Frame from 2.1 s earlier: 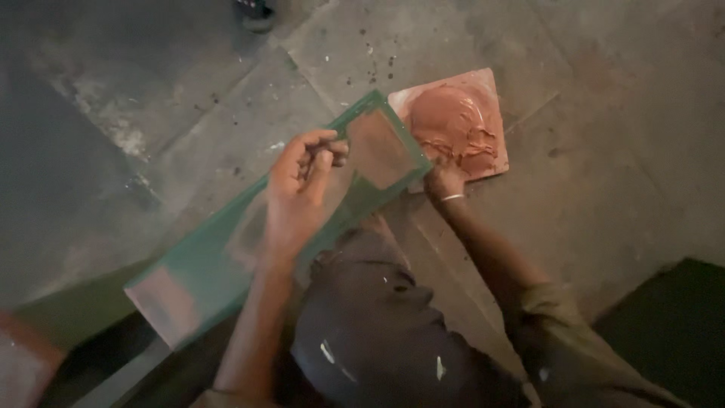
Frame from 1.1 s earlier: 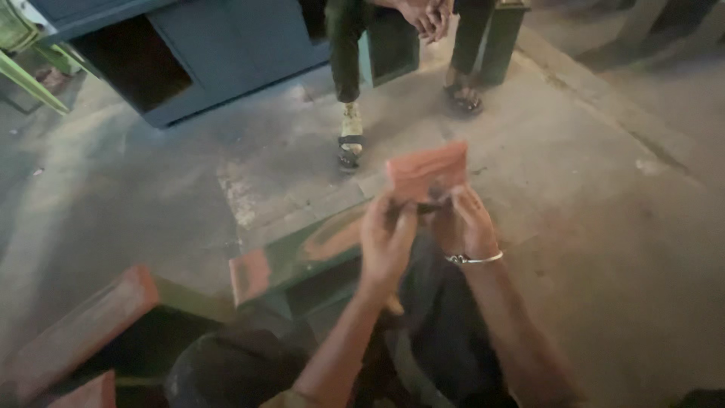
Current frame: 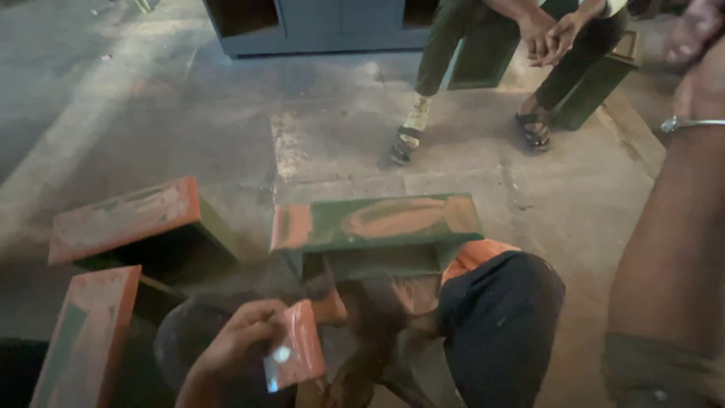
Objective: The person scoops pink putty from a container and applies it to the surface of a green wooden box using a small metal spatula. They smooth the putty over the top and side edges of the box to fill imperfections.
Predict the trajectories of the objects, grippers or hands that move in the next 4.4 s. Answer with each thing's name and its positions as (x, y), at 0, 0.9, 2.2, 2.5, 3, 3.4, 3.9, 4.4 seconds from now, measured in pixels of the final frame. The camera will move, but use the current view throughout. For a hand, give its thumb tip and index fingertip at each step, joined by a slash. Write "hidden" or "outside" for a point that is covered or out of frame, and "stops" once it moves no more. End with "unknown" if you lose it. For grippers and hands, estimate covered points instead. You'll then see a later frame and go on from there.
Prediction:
small metal putty spatula: (291, 346) (333, 337) (243, 295) (236, 291) (233, 293) (288, 318) (271, 308) (215, 285)
left hand: (278, 330)/(283, 330) (312, 323)/(332, 306) (216, 310)/(222, 292) (210, 308)/(216, 291) (207, 314)/(210, 296) (262, 310)/(272, 291) (248, 313)/(254, 291) (188, 302)/(196, 279)
right hand: (450, 139)/(461, 152) (361, 301)/(317, 282) (318, 278)/(290, 264) (313, 306)/(283, 287) (313, 305)/(280, 296) (298, 287)/(258, 286) (318, 291)/(272, 287) (296, 242)/(266, 236)

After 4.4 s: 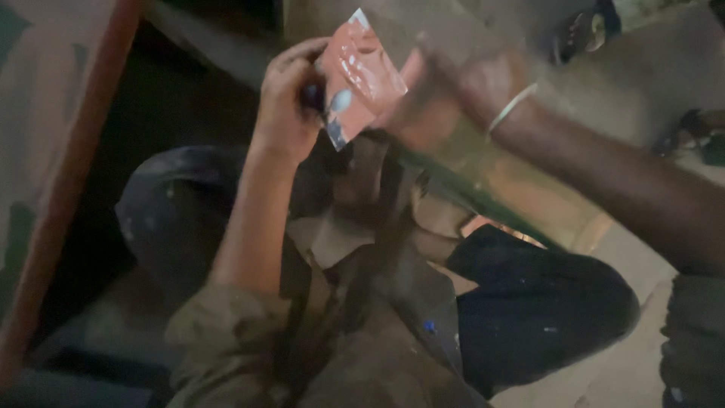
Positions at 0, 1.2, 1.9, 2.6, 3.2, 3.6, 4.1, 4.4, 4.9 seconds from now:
small metal putty spatula: (356, 80) (363, 121) (433, 209) (553, 236) (544, 231) (547, 240) (543, 238) (545, 238) (562, 254)
left hand: (316, 75)/(340, 52) (325, 111)/(344, 93) (418, 177)/(444, 170) (531, 205)/(546, 206) (534, 212)/(549, 209) (536, 218)/(554, 220) (532, 221)/(550, 219) (533, 220)/(549, 218) (546, 233)/(564, 233)
right hand: (446, 98)/(424, 60) (417, 146)/(419, 87) (481, 217)/(482, 167) (601, 315)/(602, 289) (568, 252)/(594, 249) (577, 263)/(592, 254) (575, 268)/(582, 265) (574, 271)/(574, 267) (582, 267)/(588, 253)

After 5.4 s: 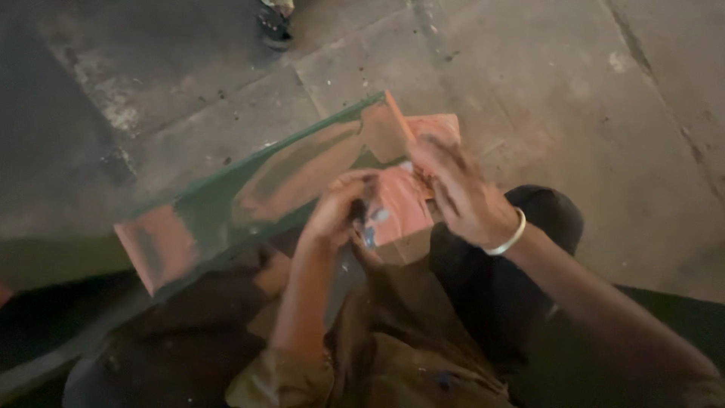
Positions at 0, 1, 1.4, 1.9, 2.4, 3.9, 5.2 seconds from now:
small metal putty spatula: (394, 205) (349, 210) (336, 207) (335, 203) (354, 226) (294, 105) (260, 94)
green wooden box with putty patches: (270, 193) (270, 193) (270, 193) (270, 193) (270, 193) (311, 148) (282, 146)
left hand: (365, 184)/(377, 175) (316, 198)/(329, 183) (307, 191)/(317, 185) (301, 195)/(313, 181) (326, 211)/(348, 195) (264, 104)/(263, 96) (228, 98)/(228, 99)
right hand: (436, 183)/(421, 148) (383, 129)/(382, 120) (426, 152)/(432, 138) (417, 187)/(418, 168) (411, 208)/(377, 178) (403, 156)/(414, 107) (413, 130)/(429, 83)

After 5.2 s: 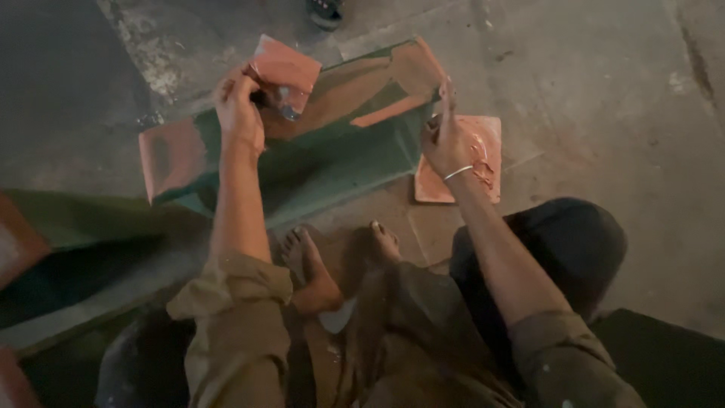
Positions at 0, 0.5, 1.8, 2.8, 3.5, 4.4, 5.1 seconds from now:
small metal putty spatula: (281, 77) (282, 77) (281, 83) (289, 82) (264, 71) (218, 96) (224, 99)
green wooden box with putty patches: (297, 130) (304, 126) (296, 131) (281, 138) (271, 134) (286, 121) (280, 135)
left hand: (250, 78)/(250, 80) (252, 84)/(239, 79) (248, 87)/(255, 74) (256, 80)/(260, 70) (225, 80)/(238, 75) (182, 89)/(183, 90) (191, 91)/(196, 94)
right hand: (430, 130)/(452, 84) (431, 132)/(462, 87) (384, 149)/(384, 117) (340, 171)/(312, 136) (370, 135)/(378, 90) (290, 156)/(294, 111) (296, 177)/(287, 147)

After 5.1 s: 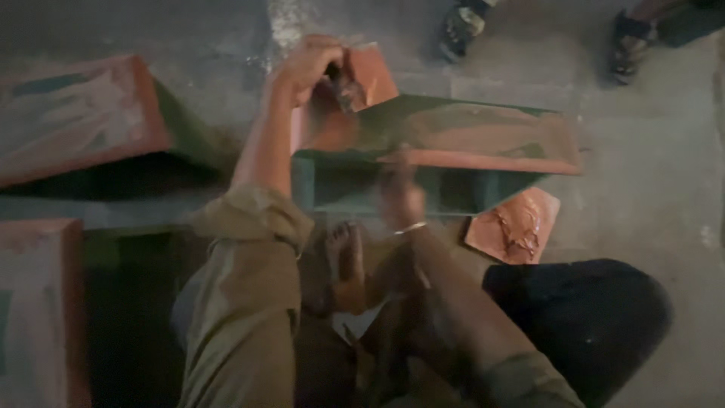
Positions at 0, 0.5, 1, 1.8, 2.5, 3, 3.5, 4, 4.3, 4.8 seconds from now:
small metal putty spatula: (364, 78) (360, 62) (362, 62) (365, 63) (397, 134) (419, 225) (388, 231) (301, 204) (258, 185) (320, 171)
green wooden box with putty patches: (431, 142) (434, 131) (432, 138) (444, 138) (436, 163) stops
left hand: (340, 57)/(342, 61) (332, 50)/(335, 53) (331, 48)/(337, 43) (329, 46)/(334, 45) (370, 113)/(377, 113) (402, 197)/(425, 189) (363, 209)/(380, 204) (260, 195)/(276, 176) (220, 186)/(230, 165) (282, 168)/(298, 148)
right hand: (383, 177)/(399, 149) (342, 179)/(353, 137) (358, 186)/(369, 144) (370, 215)/(346, 190) (479, 185)/(466, 166) (458, 263)/(458, 196) (451, 189)/(446, 160) (389, 231)/(370, 194) (306, 213)/(306, 172) (416, 207)/(412, 167)

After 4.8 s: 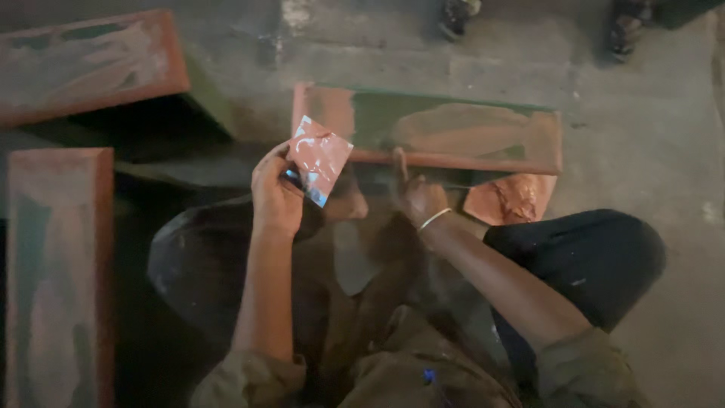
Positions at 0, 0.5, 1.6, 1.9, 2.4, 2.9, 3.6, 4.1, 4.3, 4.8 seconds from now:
small metal putty spatula: (317, 161) (416, 186) (439, 209) (386, 195) (255, 216) (438, 236) (455, 184) (456, 175) stops
left hand: (282, 160)/(295, 141) (385, 180)/(396, 167) (409, 193)/(422, 182) (359, 185)/(375, 168) (217, 213)/(228, 181) (412, 213)/(437, 203) (425, 177)/(438, 168) (426, 166)/(438, 155) stops
right hand: (413, 193)/(405, 154) (515, 199)/(548, 166) (558, 161)/(548, 169) (488, 160)/(473, 166) (258, 112)/(254, 125) (503, 252)/(463, 206) (525, 234)/(504, 198) (520, 167)/(547, 137) (512, 191)/(525, 161) (487, 179)/(495, 151)

